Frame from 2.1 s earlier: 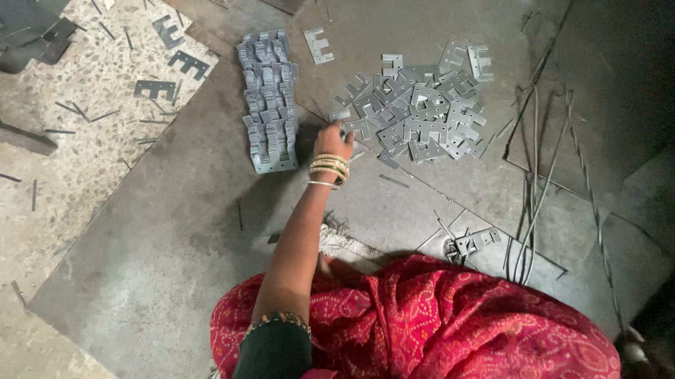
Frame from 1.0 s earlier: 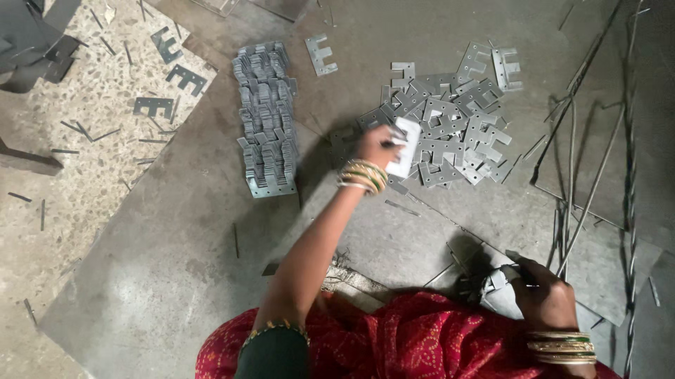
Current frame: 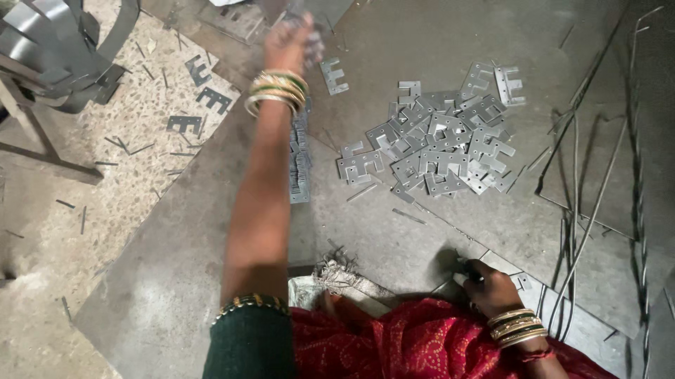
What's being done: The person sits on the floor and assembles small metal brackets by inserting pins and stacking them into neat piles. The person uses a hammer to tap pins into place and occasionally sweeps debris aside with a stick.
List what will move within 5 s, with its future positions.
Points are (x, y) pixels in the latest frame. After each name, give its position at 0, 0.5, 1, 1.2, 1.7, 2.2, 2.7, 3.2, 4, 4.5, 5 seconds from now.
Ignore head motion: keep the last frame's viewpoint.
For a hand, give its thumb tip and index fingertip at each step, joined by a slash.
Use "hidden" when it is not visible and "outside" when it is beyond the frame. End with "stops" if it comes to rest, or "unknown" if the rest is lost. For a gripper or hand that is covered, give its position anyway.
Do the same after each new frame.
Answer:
E-shaped metal plate: (384, 137) (397, 128) (408, 121) (403, 156) (381, 204) (393, 210) (393, 214) (393, 212) (387, 215) stops
dark bundle of notched metal plates: (467, 271) (468, 253) (472, 245) (472, 217) (453, 163) (468, 240) (444, 235) (433, 240) (424, 242) (425, 243) (431, 234)
left hand: (319, 33)/(316, 37) (417, 112)/(404, 104) (417, 129)/(411, 120) (398, 160)/(397, 149) (375, 206)/(372, 194) (388, 209)/(382, 200) (394, 217)/(372, 205) (399, 216)/(369, 199) (396, 214)/(366, 194) (395, 214)/(363, 195) (392, 214)/(361, 196)
right hand: (466, 282)/(466, 264) (462, 263)/(463, 247) (464, 252)/(467, 238) (470, 220)/(471, 208) (464, 185)/(462, 165) (485, 258)/(482, 236) (446, 257)/(459, 252) (426, 252)/(435, 246) (428, 259)/(435, 253) (424, 256)/(430, 245) (425, 253)/(432, 246)

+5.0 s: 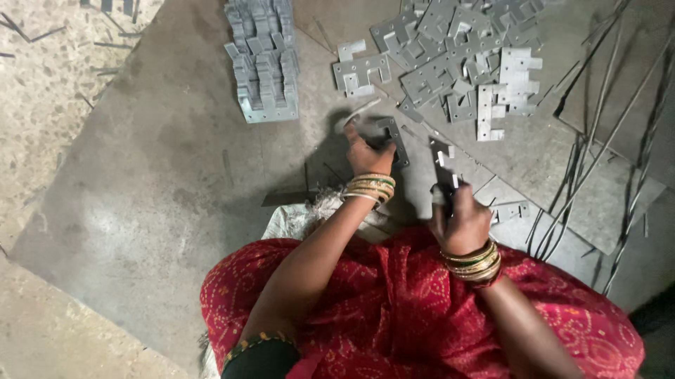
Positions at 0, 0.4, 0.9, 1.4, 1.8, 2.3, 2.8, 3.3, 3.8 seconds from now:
dark bundle of notched metal plates: (444, 168) (455, 175) (426, 175) (403, 142) (418, 147) (437, 136) (408, 127) (437, 112) (466, 170)
left hand: (389, 139)/(352, 116) (389, 141)/(354, 118) (391, 140)/(352, 117) (390, 139)/(354, 116) (391, 139)/(355, 114) (391, 139)/(356, 115) (389, 138)/(352, 113) (389, 136)/(352, 114) (380, 128)/(369, 110)
right hand: (434, 190)/(444, 181) (435, 194)/(446, 190) (428, 195)/(435, 188) (422, 174)/(428, 160) (425, 167)/(431, 156) (433, 161)/(443, 145) (420, 154)/(423, 134) (423, 144)/(435, 131) (467, 195)/(480, 180)

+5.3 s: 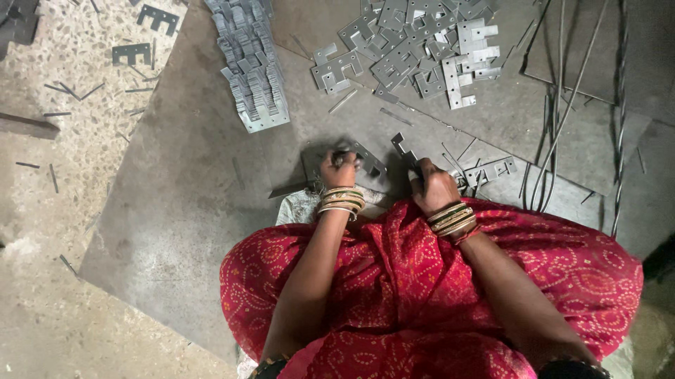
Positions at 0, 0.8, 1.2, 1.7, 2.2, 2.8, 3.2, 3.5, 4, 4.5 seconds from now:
E-shaped metal plate: (365, 160) (381, 155) (377, 156) (375, 154) (376, 156) (377, 155) (376, 156) (371, 145) (377, 158) (376, 141)
dark bundle of notched metal plates: (407, 157) (427, 152) (417, 156) (396, 161) (411, 139) (434, 156) (428, 150) (409, 121) (419, 134) (440, 147)
left hand: (353, 154)/(349, 153) (380, 162)/(377, 155) (380, 158)/(374, 153) (380, 159)/(376, 153) (381, 160)/(373, 153) (380, 161)/(376, 154) (378, 157)/(374, 154) (379, 156)/(373, 151) (379, 156)/(373, 153) (363, 149)/(355, 155)
right hand: (413, 174)/(421, 168) (418, 172)/(426, 164) (408, 170)/(415, 165) (406, 178)/(411, 163) (411, 173)/(421, 164) (409, 167)/(417, 160) (409, 172)/(419, 163) (410, 164)/(421, 155) (412, 163)/(423, 155) (435, 168)/(442, 162)

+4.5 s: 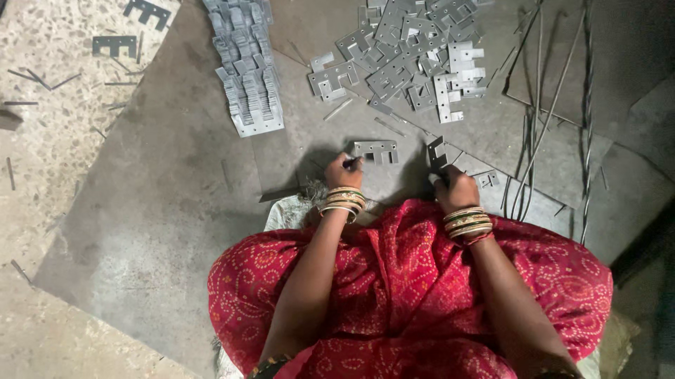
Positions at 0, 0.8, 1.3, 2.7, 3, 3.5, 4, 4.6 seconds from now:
E-shaped metal plate: (374, 151) (379, 165) (378, 153) (383, 147) (381, 151) (373, 154) (372, 160) (374, 161)
dark bundle of notched metal plates: (438, 158) (410, 164) (418, 133) (437, 151) (452, 129) (414, 119) (394, 137) (391, 142)
left hand: (362, 158)/(354, 163) (383, 162)/(373, 162) (381, 162)/(373, 157) (373, 161)/(363, 157) (370, 159)/(361, 156) stops
right hand: (433, 178)/(439, 173) (418, 179)/(423, 166) (421, 166)/(428, 160) (437, 170)/(444, 163) (452, 152)/(454, 142) (427, 137)/(423, 127) (421, 146)/(417, 133) (418, 149)/(417, 134)

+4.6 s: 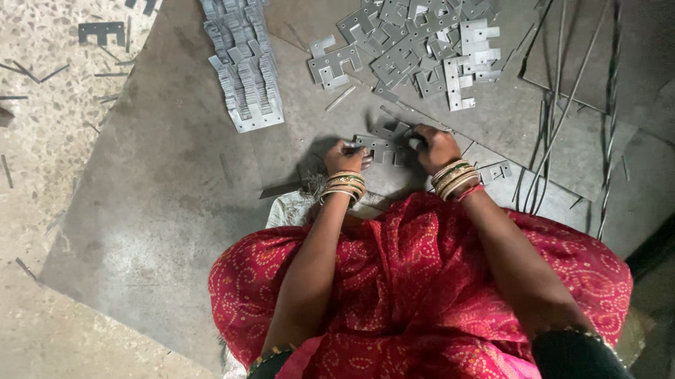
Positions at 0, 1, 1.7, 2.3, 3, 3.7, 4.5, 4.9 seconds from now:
dark bundle of notched metal plates: (393, 128) (438, 137) (441, 135) (391, 147) (398, 119) (395, 98) (377, 129) (378, 134)
left hand: (367, 147)/(361, 147) (367, 142)/(356, 136) (385, 169)/(376, 166) (390, 166)/(385, 159) (387, 169)/(385, 164) (389, 167)/(383, 170) stops
right hand: (422, 136)/(421, 120) (453, 151)/(454, 141) (445, 157)/(456, 138) (409, 171)/(412, 148) (405, 153)/(412, 129) (395, 140)/(405, 115) (399, 151)/(408, 127) (399, 153)/(404, 130)

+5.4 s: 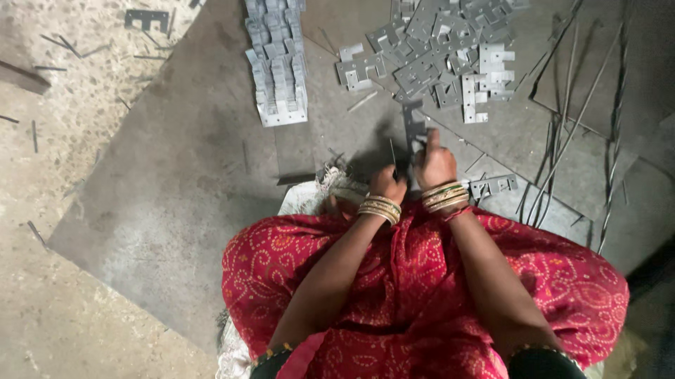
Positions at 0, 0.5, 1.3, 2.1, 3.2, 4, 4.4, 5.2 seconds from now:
E-shaped metal plate: (393, 159) (394, 158) (412, 136) (412, 150) (389, 163) (392, 166) (393, 168) (390, 162)
dark bundle of notched metal plates: (415, 127) (432, 141) (439, 141) (434, 144) (407, 148) (420, 148) (426, 151) (412, 152)
left hand: (403, 174)/(400, 170) (405, 170)/(398, 166) (419, 161)/(423, 156) (412, 162)/(410, 158) (390, 156)/(383, 156) (394, 153)/(377, 149) (394, 157)/(374, 150) (393, 156)/(383, 159)
right hand: (417, 151)/(430, 129) (437, 159)/(443, 145) (447, 161)/(453, 143) (435, 162)/(445, 148) (427, 170)/(427, 148) (425, 173)/(425, 152) (426, 173)/(429, 154) (427, 178)/(431, 153)

